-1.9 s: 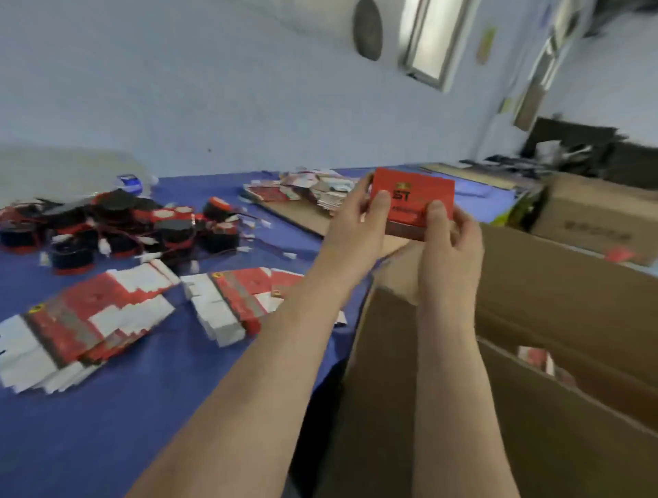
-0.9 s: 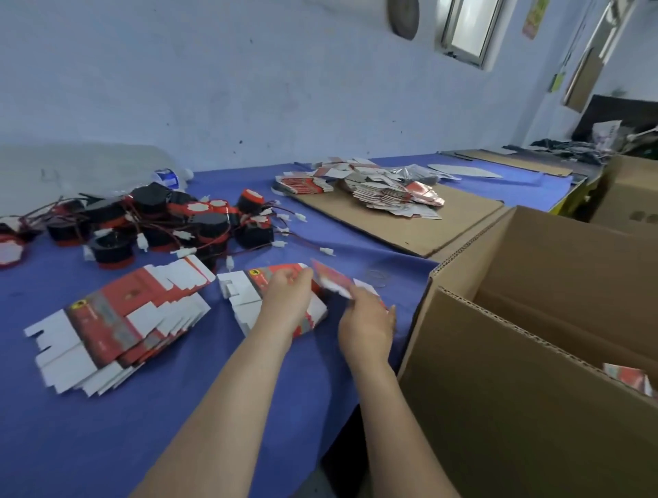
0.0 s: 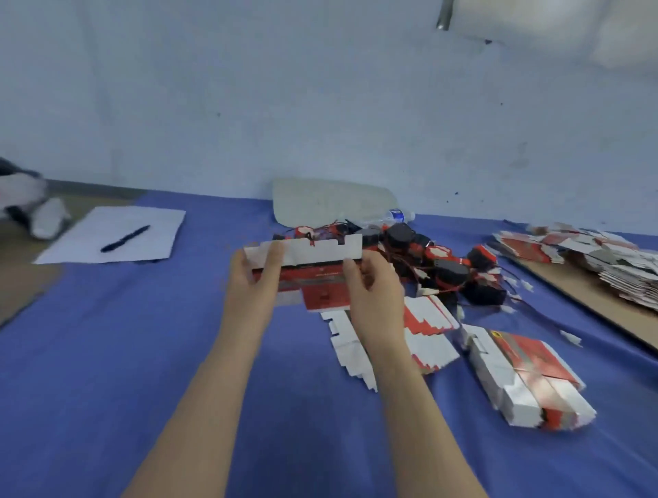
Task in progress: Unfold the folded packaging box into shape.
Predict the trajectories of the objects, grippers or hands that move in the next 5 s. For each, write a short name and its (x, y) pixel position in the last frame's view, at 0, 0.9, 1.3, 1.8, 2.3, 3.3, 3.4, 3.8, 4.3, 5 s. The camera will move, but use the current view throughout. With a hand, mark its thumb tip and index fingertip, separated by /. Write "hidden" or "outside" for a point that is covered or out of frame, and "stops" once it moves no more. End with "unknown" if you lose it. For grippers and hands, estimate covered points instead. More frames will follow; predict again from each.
red and white packaging box: (306, 270) (284, 293) (289, 300) (295, 316) (309, 311) (293, 311) (294, 312) (287, 324) (290, 327) (291, 313)
left hand: (283, 241)/(268, 238) (259, 281)/(267, 279) (275, 286)/(278, 296) (257, 284)/(280, 282) (287, 294)/(284, 270) (271, 308)/(276, 281) (274, 309)/(280, 281) (248, 295)/(269, 285) (255, 297)/(284, 299) (258, 287)/(277, 279)
right hand: (355, 258)/(349, 261) (303, 287)/(298, 280) (297, 294)/(299, 270) (308, 315)/(300, 283) (322, 297)/(313, 303) (302, 305)/(297, 290) (304, 309)/(297, 288) (292, 295)/(275, 306) (289, 321)/(285, 305) (295, 309)/(295, 286)

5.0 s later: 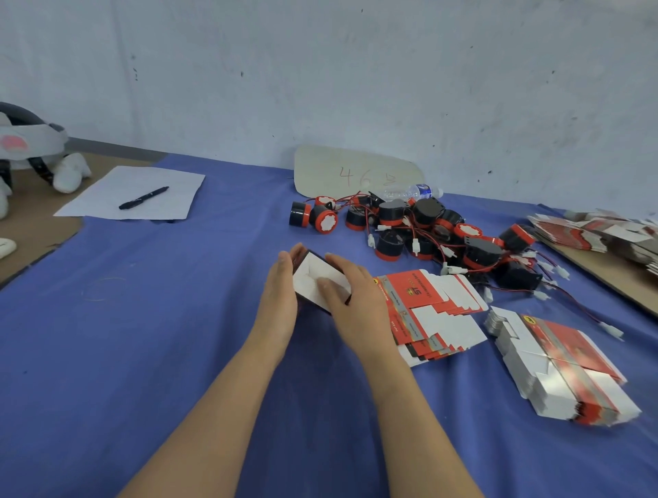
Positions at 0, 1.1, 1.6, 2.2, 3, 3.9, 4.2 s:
red and white packaging box: (319, 281) (308, 281) (308, 302) (322, 306) (300, 296) (350, 284) (341, 270)
fanned stack of flat red and white boxes: (426, 315) (426, 315) (426, 315) (426, 315) (426, 315) (395, 315) (383, 304)
left hand: (287, 250)/(306, 244) (286, 283)/(286, 266) (284, 287)/(305, 273) (311, 263)/(313, 272) (264, 234)/(294, 246) (325, 257)/(353, 258) (321, 252)/(348, 254)
right hand: (324, 277)/(325, 253) (310, 290)/(315, 308) (310, 285)/(320, 255) (329, 273)/(333, 284) (314, 299)/(299, 299) (405, 298)/(461, 287) (403, 294)/(415, 288)

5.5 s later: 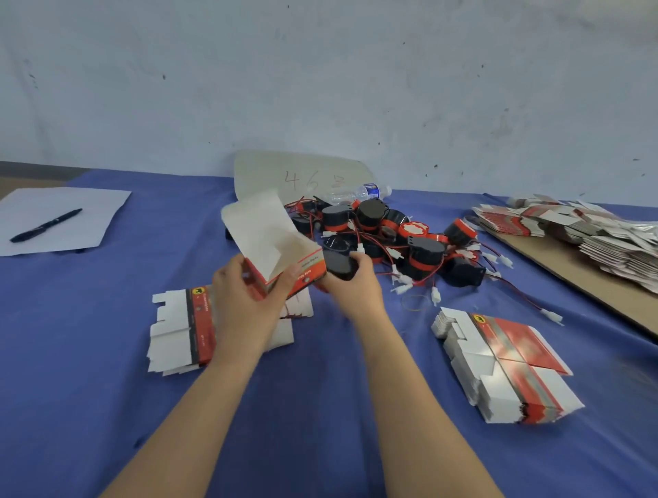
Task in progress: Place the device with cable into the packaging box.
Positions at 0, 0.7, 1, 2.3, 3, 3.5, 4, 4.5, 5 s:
red and white packaging box: (284, 259) (263, 357) (264, 329) (271, 327) (265, 332) (273, 338) (276, 334) (287, 334) (286, 338)
black and red round device with cable: (338, 264) (313, 290) (317, 285) (295, 301) (243, 334) (241, 345) (238, 345) (244, 345) (238, 350)
left hand: (299, 264)/(266, 259) (263, 348)/(278, 339) (273, 344)/(254, 312) (215, 316)/(230, 299) (237, 315)/(246, 299) (246, 316)/(254, 290) (269, 322)/(222, 279) (270, 322)/(236, 278) (269, 324)/(237, 279)
right hand: (317, 273)/(348, 252) (316, 277)/(355, 265) (319, 282)/(340, 267) (297, 280)/(326, 278) (251, 297)/(288, 308) (267, 294)/(298, 324) (288, 301)/(294, 304) (335, 313)/(341, 313) (283, 302)/(275, 302)

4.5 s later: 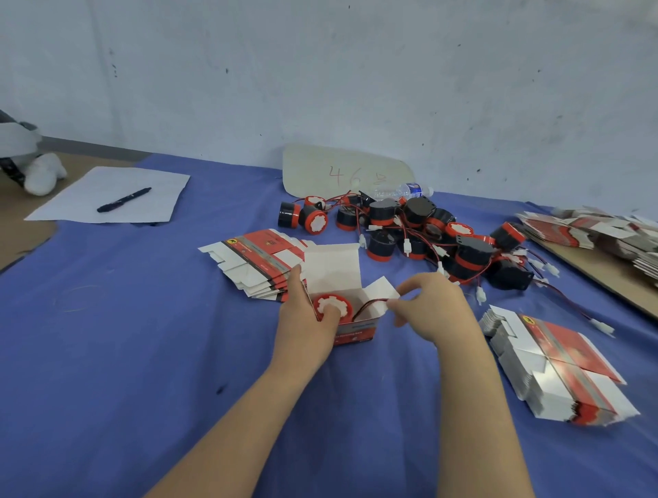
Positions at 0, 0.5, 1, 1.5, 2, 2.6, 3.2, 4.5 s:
left hand: (330, 300)/(300, 258) (329, 302)/(301, 259) (328, 302)/(300, 259) (326, 302)/(300, 258) (327, 302)/(302, 257) (327, 302)/(304, 257) (326, 303)/(305, 259) (349, 302)/(331, 283)
right hand: (391, 298)/(395, 299) (346, 283)/(338, 282) (356, 281)/(374, 247) (360, 280)/(387, 246) (377, 256)/(373, 266) (363, 281)/(356, 276) (374, 287)/(368, 298) (363, 283)/(360, 265)

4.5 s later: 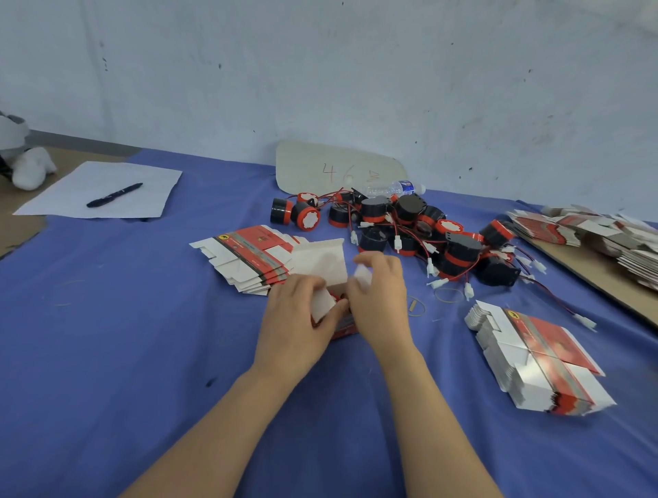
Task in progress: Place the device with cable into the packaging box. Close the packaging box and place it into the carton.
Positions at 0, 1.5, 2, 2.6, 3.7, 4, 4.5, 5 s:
red and white packaging box: (333, 302) (332, 311) (332, 307) (336, 300) (336, 297) (336, 274) outside hidden
left hand: (339, 296)/(322, 277) (317, 291)/(336, 283) (316, 294)/(308, 275) (319, 283)/(324, 268) (320, 286)/(323, 274) (316, 269)/(312, 246) outside outside
right hand: (354, 278)/(351, 260) (339, 293)/(332, 276) (343, 298)/(337, 293) (341, 280)/(354, 278) (357, 282)/(368, 269) (353, 269)/(366, 242) outside outside

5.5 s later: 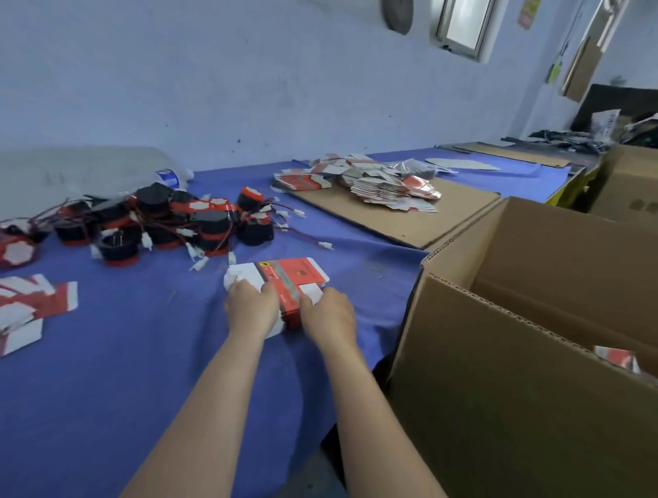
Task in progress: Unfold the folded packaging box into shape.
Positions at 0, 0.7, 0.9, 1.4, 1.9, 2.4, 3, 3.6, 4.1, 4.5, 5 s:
red and white packaging box: (280, 286) (267, 213) (183, 201) outside outside outside outside outside outside outside outside
left hand: (260, 286)/(252, 286) (217, 227)/(194, 231) (168, 234)/(159, 214) outside outside outside outside outside outside outside outside
right hand: (307, 295)/(320, 298) (293, 256)/(300, 252) (217, 258)/(233, 252) outside (3, 299)/outside outside outside outside outside outside (33, 274)/(2, 311)

